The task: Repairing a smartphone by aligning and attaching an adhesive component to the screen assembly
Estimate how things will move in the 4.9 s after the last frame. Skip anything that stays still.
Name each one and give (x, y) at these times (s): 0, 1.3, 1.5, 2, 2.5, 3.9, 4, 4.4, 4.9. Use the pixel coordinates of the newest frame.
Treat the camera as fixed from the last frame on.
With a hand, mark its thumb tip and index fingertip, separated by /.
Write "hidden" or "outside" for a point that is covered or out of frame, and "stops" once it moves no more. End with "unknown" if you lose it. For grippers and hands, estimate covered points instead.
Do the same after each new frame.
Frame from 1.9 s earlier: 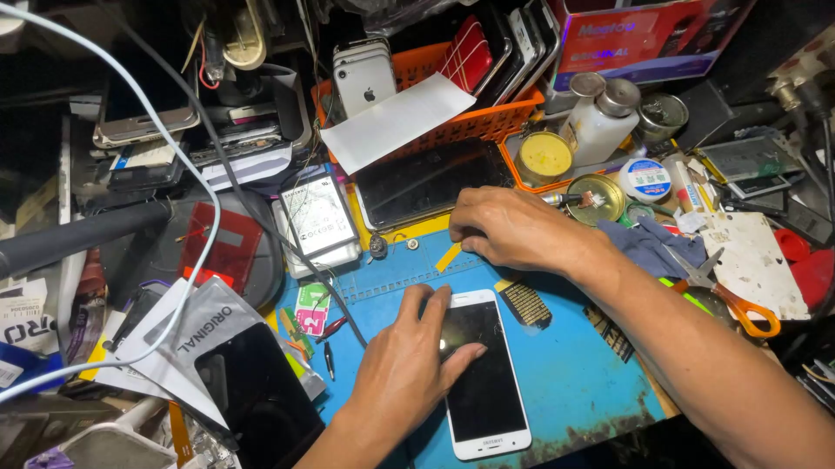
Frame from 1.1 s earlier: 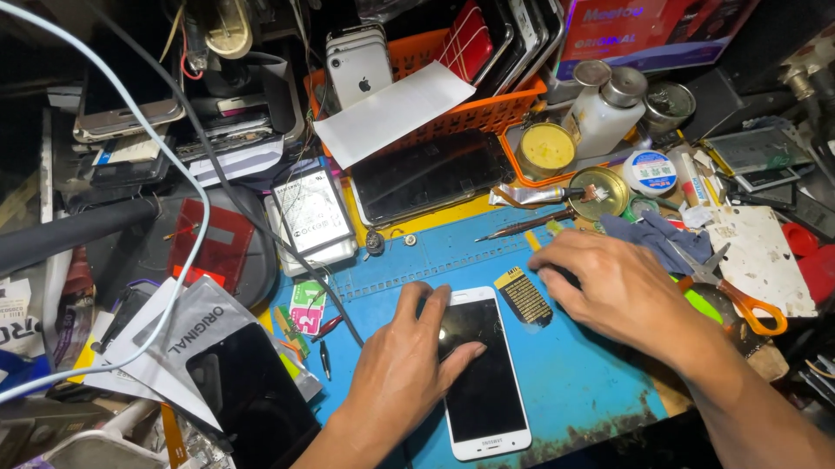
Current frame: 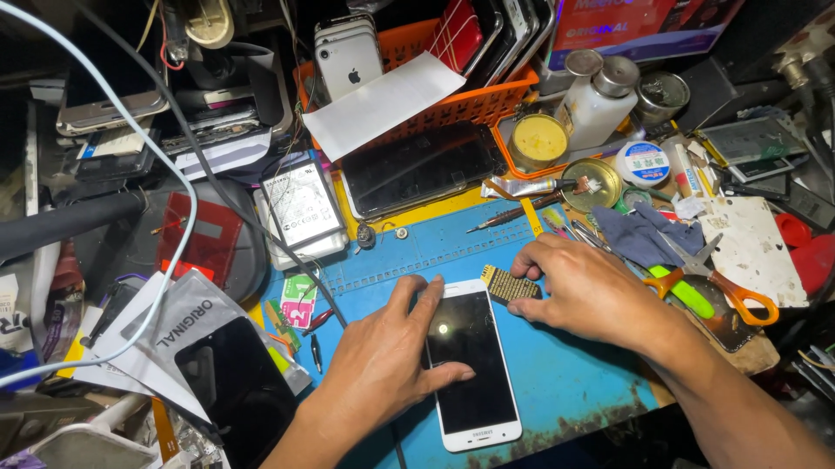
thin yellow strip: (538, 231) (538, 231) (538, 231) (538, 231) (538, 231) (538, 231) (538, 231) (526, 243) (529, 290)
black and gold printed plastic card: (511, 287) (508, 253) (525, 285) (532, 306) (520, 306) (531, 299) (528, 314) stops
left hand: (471, 374)/(439, 282) (472, 376)/(438, 280) (474, 373)/(438, 279) (444, 419)/(456, 294) (450, 421)/(453, 291) (451, 423)/(452, 293) (452, 423)/(451, 293) (455, 422)/(450, 290) (449, 426)/(450, 292)
right hand: (514, 309)/(520, 276) (524, 265)/(534, 273) (540, 297)/(533, 270) (534, 318)/(532, 286) (521, 315)/(524, 294) (535, 307)/(535, 282) (539, 296)/(547, 290) (543, 256)/(548, 260) (516, 311)/(520, 312)

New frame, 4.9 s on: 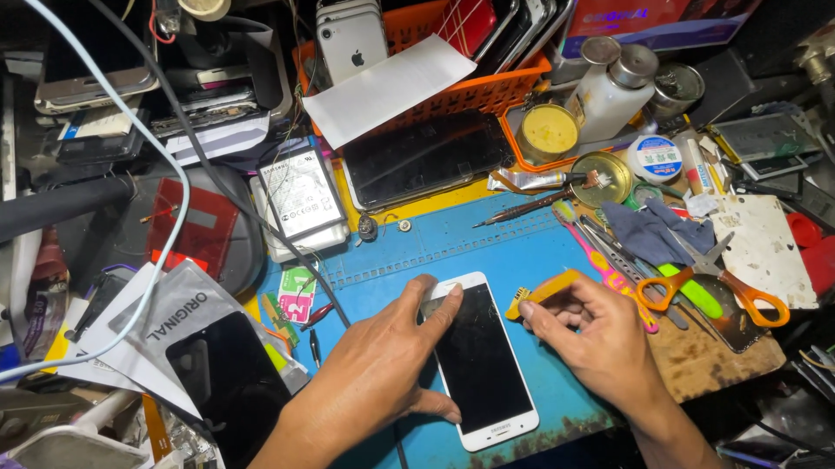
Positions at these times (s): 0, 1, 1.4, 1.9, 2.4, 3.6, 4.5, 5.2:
right hand: (525, 310)/(528, 310) (513, 304)/(518, 297) (511, 306)/(518, 303) (508, 307)/(517, 307) (508, 305)/(516, 305) (510, 312)/(518, 311) (503, 302)/(513, 301) (507, 299)/(512, 297)

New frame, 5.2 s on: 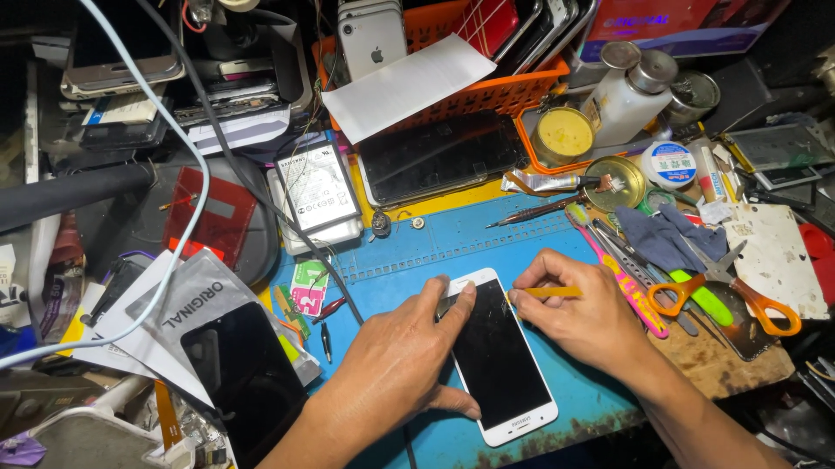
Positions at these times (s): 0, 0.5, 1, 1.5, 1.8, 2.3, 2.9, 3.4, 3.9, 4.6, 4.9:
thin yellow strip: (545, 293) (546, 283) (546, 286) (541, 273) (541, 273) (541, 273) (541, 273) (533, 263) (532, 259) (528, 255) (526, 252)
black and gold printed plastic card: hidden (534, 310) (534, 310) (534, 310) (555, 317) (558, 305) (581, 298) (548, 283) (539, 284) (532, 276) (531, 273)
left hand: (473, 420)/(470, 284) (474, 419)/(471, 282) (473, 419)/(470, 283) (477, 420)/(470, 282) (486, 411)/(469, 284) (482, 397)/(469, 285) stops
right hand: (518, 298)/(523, 296) (515, 291)/(521, 290) (513, 296)/(520, 296) (550, 328)/(565, 288) (549, 340)/(566, 310) (567, 321)/(566, 291) (577, 309)/(583, 256) (547, 289)/(560, 261) (538, 289)/(538, 262) (525, 296)/(535, 255) (522, 294)/(531, 253)

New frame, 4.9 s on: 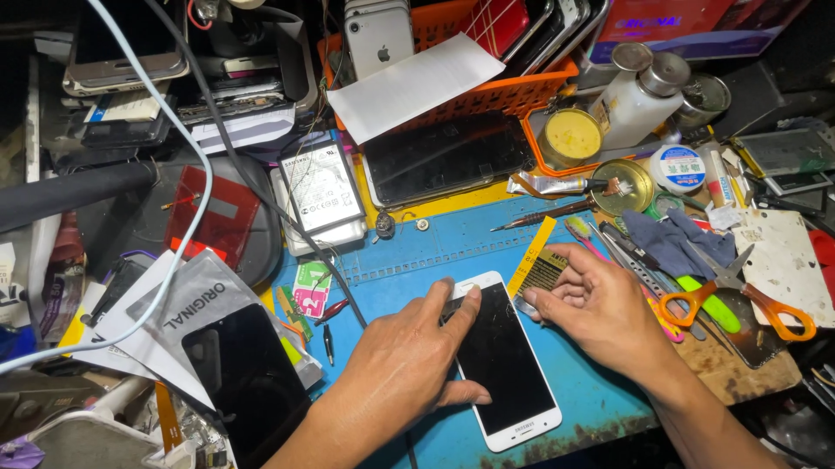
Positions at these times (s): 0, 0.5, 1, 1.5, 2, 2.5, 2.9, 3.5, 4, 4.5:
thin yellow strip: (531, 257) (532, 260) (529, 260) (528, 263) (538, 270) (535, 259) (542, 278) (550, 287) (549, 277) (552, 278)
black and gold printed plastic card: (540, 281) (544, 281) (546, 282) (560, 282) (561, 288) (551, 300) (547, 292) (551, 288) (533, 279) (537, 276)
left hand: (485, 404)/(473, 288) (484, 404)/(474, 290) (485, 404)/(474, 292) (488, 436)/(476, 291) stops
right hand: (527, 298)/(536, 257) (528, 301)/(534, 261) (524, 303)/(530, 256) (523, 304)/(523, 268) (539, 281)/(544, 273) (521, 286)/(514, 275) (527, 292)/(517, 284) (531, 270)/(541, 256) (518, 273)/(524, 257) (519, 269)/(528, 258)

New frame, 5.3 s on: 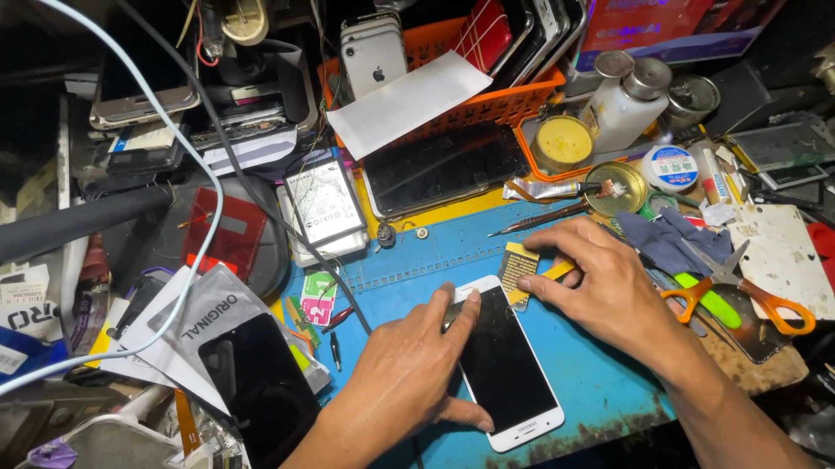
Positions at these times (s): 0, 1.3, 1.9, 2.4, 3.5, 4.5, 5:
thin yellow strip: (548, 278) (538, 317) (538, 317) (538, 317) (538, 317) (538, 317) (557, 329)
black and gold printed plastic card: (518, 275) (520, 272) (516, 265) (516, 259) (510, 258) (512, 254) (518, 259)
left hand: (489, 433)/(471, 294) (496, 402)/(475, 295) (497, 405)/(476, 296) (495, 403)/(474, 295) (457, 331)/(474, 294) (462, 343)/(479, 293) (455, 406)/(500, 315)
right hand: (523, 283)/(526, 250) (507, 299)/(516, 254) (514, 285)/(507, 258) (508, 280)/(507, 243) (505, 279)/(491, 239) (507, 274)/(488, 229) (511, 285)/(495, 245)

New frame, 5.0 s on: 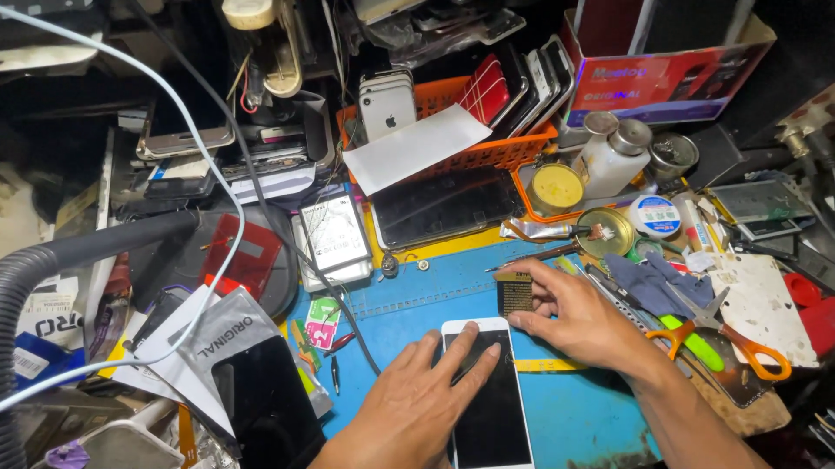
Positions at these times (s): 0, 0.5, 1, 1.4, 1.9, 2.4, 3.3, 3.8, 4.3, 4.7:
white Samsung smartphone: (487, 401) (476, 395) (478, 395) (471, 392) (459, 378) (451, 369) stops
thin yellow strip: (549, 365) (548, 375) (552, 375) (549, 382) (540, 400) (521, 405) stops
black and gold printed plastic card: (514, 296) (521, 300) (521, 304) (525, 313) (536, 328) (534, 335) (528, 331) (528, 331) (527, 335) (525, 339)
left hand: (449, 439)/(496, 348) (434, 459)/(490, 350) outside/(489, 351) outside/(488, 351) (488, 433)/(494, 346) (469, 422)/(488, 342) (465, 419)/(488, 342) (471, 417)/(487, 335) stops
right hand: (507, 320)/(493, 281) (516, 320)/(504, 290) (517, 326)/(507, 294) (519, 324)/(512, 298) (523, 337)/(521, 316) (520, 334)/(516, 327) (512, 329)/(509, 325) (515, 328)/(510, 317) (517, 330)/(514, 325) (528, 328)/(538, 310)

